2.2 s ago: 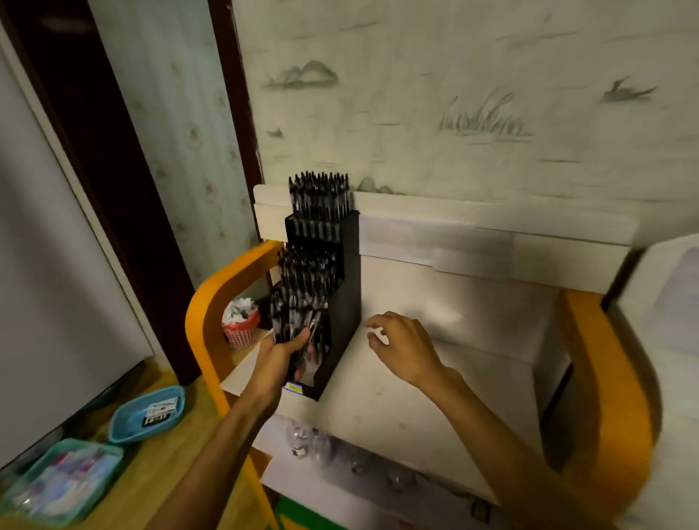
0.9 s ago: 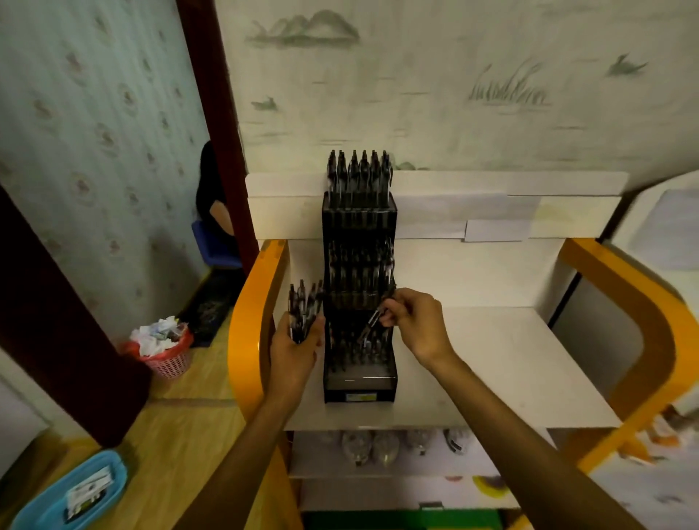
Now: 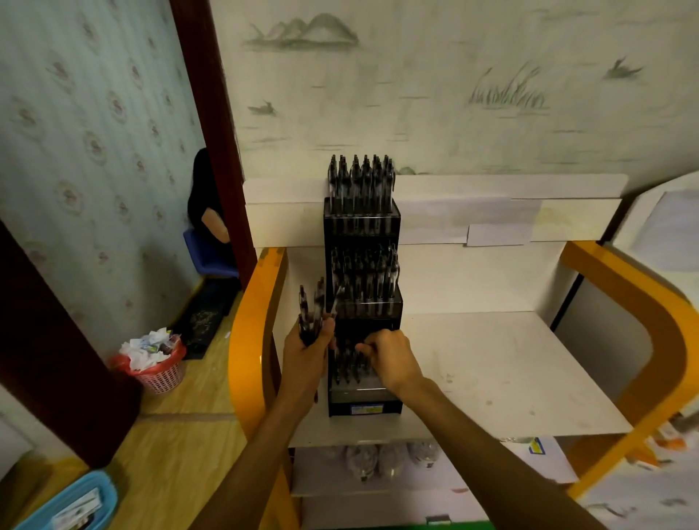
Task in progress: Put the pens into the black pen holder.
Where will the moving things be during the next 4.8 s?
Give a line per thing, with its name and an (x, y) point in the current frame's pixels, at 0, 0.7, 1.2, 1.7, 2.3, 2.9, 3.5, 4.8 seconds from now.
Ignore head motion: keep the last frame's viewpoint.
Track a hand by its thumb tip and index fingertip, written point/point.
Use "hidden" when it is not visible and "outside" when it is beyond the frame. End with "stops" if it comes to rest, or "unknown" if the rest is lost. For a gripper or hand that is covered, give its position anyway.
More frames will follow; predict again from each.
bunch of black pens: (312, 315) (331, 325) (310, 315) (316, 314) (331, 328) (307, 317) (310, 320) (312, 322)
black pen: hidden (360, 323) (379, 338) (369, 354) hidden hidden hidden hidden
black pen: hidden hidden hidden hidden (362, 313) (385, 321) (382, 343) hidden
left hand: (328, 321)/(332, 330) (349, 328)/(348, 331) (324, 325)/(327, 327) (325, 324)/(331, 331) (348, 327)/(349, 328) (321, 321)/(326, 323) (319, 323)/(332, 323) (323, 329)/(327, 332)
right hand: (365, 345)/(371, 359) (372, 306)/(367, 311) (380, 317)/(383, 323) (372, 336)/(382, 351) (375, 317)/(370, 308) (394, 306)/(394, 304) (384, 330)/(391, 338) (404, 306)/(403, 320)

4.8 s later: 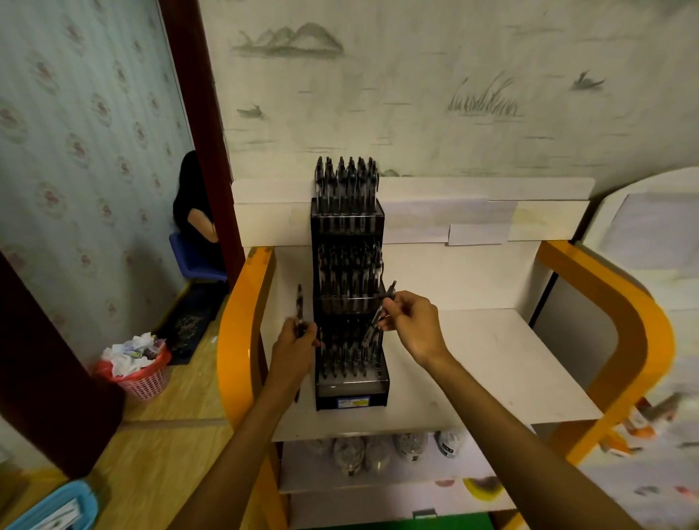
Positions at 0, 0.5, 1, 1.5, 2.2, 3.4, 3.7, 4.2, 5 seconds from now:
bunch of black pens: (299, 317) (295, 314) (306, 324) (303, 332) hidden hidden hidden hidden hidden
black pen: (379, 313) (379, 341) (378, 354) hidden hidden hidden hidden hidden hidden
black pen: hidden hidden (323, 306) (331, 314) (332, 327) hidden hidden hidden hidden
black pen: hidden hidden hidden hidden (288, 319) (306, 321) (318, 322) (339, 332) (341, 361)
left hand: (311, 324)/(314, 326) (304, 310)/(315, 312) (315, 321)/(321, 325) (323, 332)/(320, 330) (294, 318)/(305, 324) (309, 328)/(315, 322) (319, 329)/(323, 317) (313, 329)/(316, 312) (326, 325)/(329, 314)
right hand: (388, 301)/(387, 314) (379, 323)/(382, 336) (375, 340)/(387, 358) (344, 308)/(342, 312) (338, 310)/(342, 322) (331, 324)/(329, 321) (335, 306)/(328, 310) (342, 315)/(350, 326) (342, 348)/(348, 356)

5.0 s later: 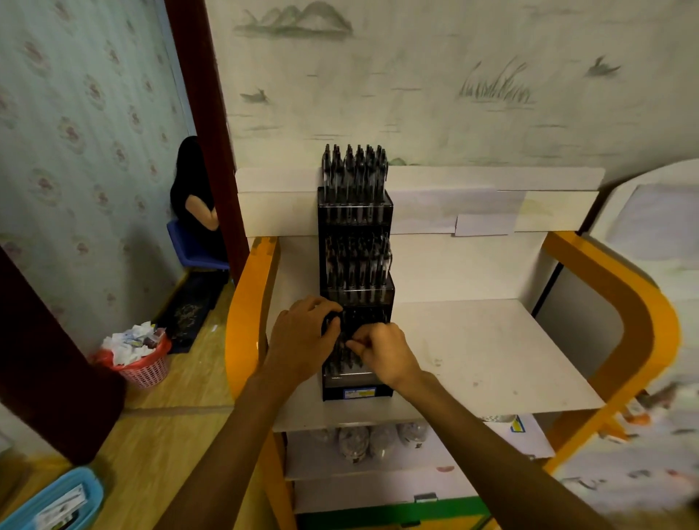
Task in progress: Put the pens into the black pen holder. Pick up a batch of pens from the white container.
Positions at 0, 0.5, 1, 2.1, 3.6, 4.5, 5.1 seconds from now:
left hand: (336, 317)/(338, 306) (455, 311)/(453, 291) (689, 356)/(662, 335) outside outside outside outside
right hand: (351, 340)/(356, 348) (466, 330)/(469, 316) outside/(692, 357) outside outside outside outside

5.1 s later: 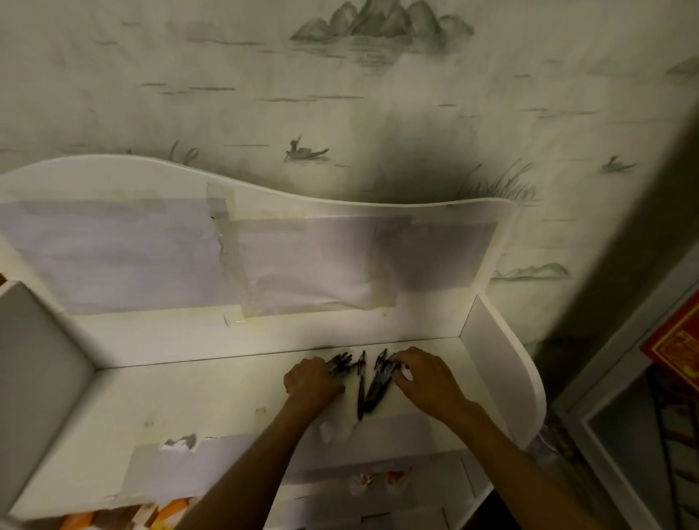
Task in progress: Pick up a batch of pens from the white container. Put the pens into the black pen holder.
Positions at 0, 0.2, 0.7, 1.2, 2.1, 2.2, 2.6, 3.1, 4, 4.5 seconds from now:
bunch of black pens: (339, 365) (328, 354) (288, 354) (271, 358) outside outside outside hidden outside outside
left hand: (339, 383)/(322, 378) (321, 374)/(316, 368) (306, 345)/(305, 349) (294, 360)/(287, 366) outside outside outside outside outside outside
right hand: (393, 368)/(389, 358) (384, 365)/(380, 355) (371, 366)/(368, 355) (360, 366)/(356, 354) (35, 419)/(39, 395) outside outside outside outside outside

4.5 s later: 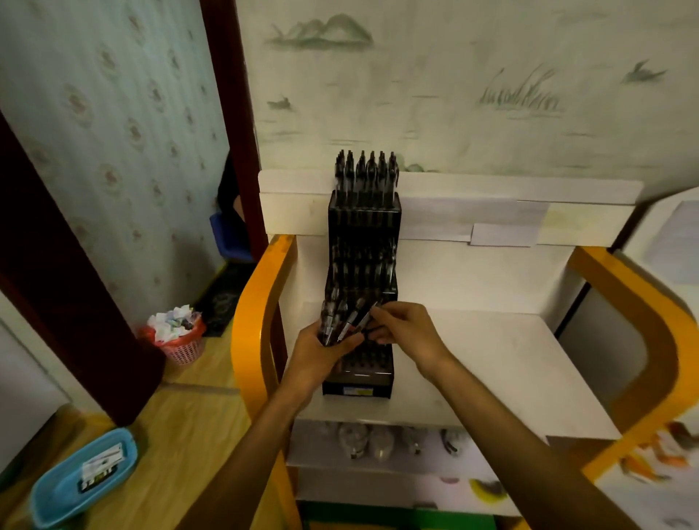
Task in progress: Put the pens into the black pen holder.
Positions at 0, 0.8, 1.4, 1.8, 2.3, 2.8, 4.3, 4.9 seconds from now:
bunch of black pens: (336, 322) (305, 298) (317, 303) (325, 313) (309, 304) (311, 299) (337, 307) (317, 297)
black pen: (365, 318) (360, 335) (355, 350) hidden hidden hidden hidden hidden
black pen: hidden hidden hidden (350, 310) (378, 314) (366, 337) hidden hidden
black pen: hidden hidden hidden hidden hidden hidden (357, 313) (379, 320)
left hand: (359, 332)/(349, 319) (317, 306)/(317, 319) (327, 313)/(330, 320) (349, 325)/(341, 310) (325, 308)/(325, 310) (319, 312)/(324, 321) (359, 322)/(351, 313) (321, 306)/(324, 313)
right hand: (374, 308)/(367, 315) (363, 320)/(364, 332) (355, 336)/(361, 348) (367, 305)/(361, 306) (393, 297)/(388, 304) (371, 318)/(375, 333) (371, 298)/(368, 303) (381, 305)/(383, 306)

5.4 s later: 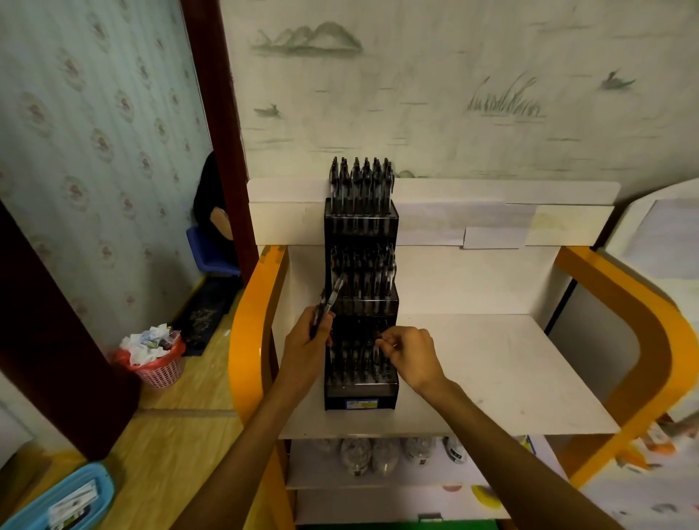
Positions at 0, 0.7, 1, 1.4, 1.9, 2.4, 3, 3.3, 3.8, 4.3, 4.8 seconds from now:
bunch of black pens: (324, 308) (334, 321) (338, 322) hidden hidden hidden hidden hidden hidden hidden hidden
black pen: hidden (352, 309) (363, 313) (373, 317) (391, 337) (389, 360) hidden hidden hidden hidden hidden
black pen: hidden hidden hidden (337, 318) (327, 312) (328, 315) (344, 331) (349, 329) (339, 343) (334, 365) hidden
left hand: (329, 315)/(336, 322) (343, 325)/(345, 331) (353, 328)/(356, 333) (343, 322)/(350, 333) (333, 318)/(329, 335) (332, 325)/(330, 341) (345, 340)/(344, 348) (343, 344)/(340, 332) (333, 327)/(327, 309) (331, 321)/(327, 309) (391, 314)/(387, 305)
right hand: (378, 339)/(380, 340) (382, 326)/(383, 339) (372, 307)/(367, 304) (390, 302)/(384, 304) (393, 322)/(397, 335) (385, 345)/(396, 363) (359, 321)/(357, 320) (362, 314)/(360, 315) (339, 330)/(341, 331) (335, 351)/(342, 365) (415, 344)/(408, 342)

